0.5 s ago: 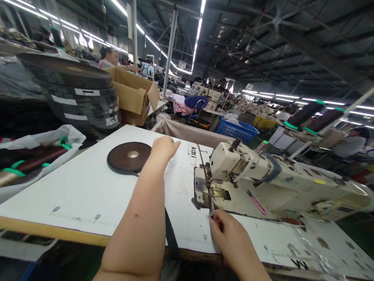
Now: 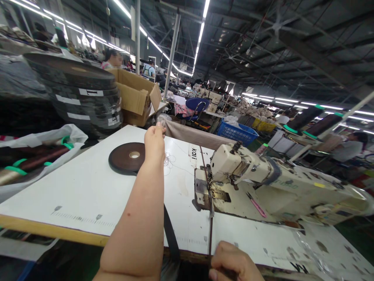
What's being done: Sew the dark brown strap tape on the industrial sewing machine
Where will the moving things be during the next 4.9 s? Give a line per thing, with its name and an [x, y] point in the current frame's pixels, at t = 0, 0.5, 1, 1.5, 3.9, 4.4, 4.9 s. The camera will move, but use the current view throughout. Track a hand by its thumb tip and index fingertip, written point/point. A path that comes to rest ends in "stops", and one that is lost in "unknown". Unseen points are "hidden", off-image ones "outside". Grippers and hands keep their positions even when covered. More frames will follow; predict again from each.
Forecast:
thin dark tangled thread: [168, 162] [171, 165] [171, 166] [164, 162] [170, 162] [168, 162] [168, 170]
left hand: [158, 122]/[162, 130] [176, 140]/[167, 137] [180, 156]/[172, 156] [197, 174]/[199, 169] [173, 133]/[172, 139] [172, 135]/[172, 140] [184, 160]/[176, 163]

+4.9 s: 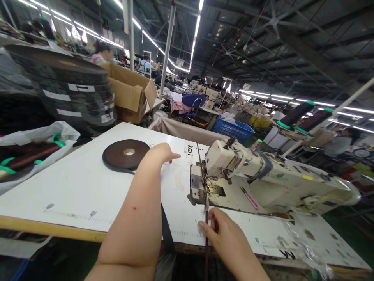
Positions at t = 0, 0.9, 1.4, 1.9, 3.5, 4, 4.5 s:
left hand: [180, 156]/[171, 159] [173, 139]/[168, 142] [183, 144]/[176, 152] [177, 125]/[173, 137] [175, 142]/[171, 147] [177, 143]/[176, 148] [167, 124]/[169, 132]
right hand: [205, 221]/[210, 225] [208, 238]/[212, 245] [208, 249]/[209, 259] [206, 250]/[211, 258] [204, 216]/[210, 222] [211, 252]/[212, 258] unknown

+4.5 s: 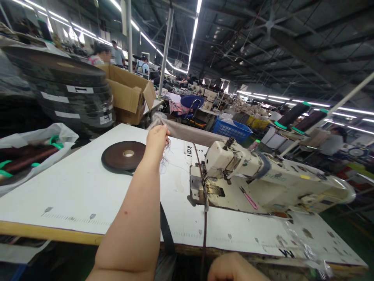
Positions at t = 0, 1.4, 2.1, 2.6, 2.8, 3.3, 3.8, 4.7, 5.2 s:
thin dark tangled thread: [164, 160] [164, 161] [163, 161] [166, 162] [165, 161] [164, 159] [167, 162] [157, 158] [155, 157]
left hand: [166, 126]/[168, 133] [164, 130]/[166, 137] [161, 126]/[163, 131] [170, 139]/[162, 134] [177, 165]/[168, 159] [163, 127]/[167, 133] [175, 141]/[171, 142] [182, 160]/[181, 158] unknown

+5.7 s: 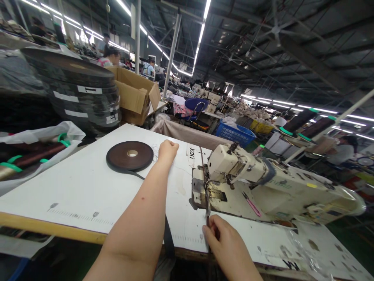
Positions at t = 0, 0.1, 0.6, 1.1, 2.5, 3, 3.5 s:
thin dark tangled thread: [157, 157] [155, 156] [169, 163] [168, 161] stops
left hand: [175, 146]/[176, 147] [174, 148]/[173, 146] [176, 147]/[172, 153] [166, 127]/[168, 137] [177, 144]/[170, 149] [142, 124]/[150, 130] [156, 129]/[153, 127]

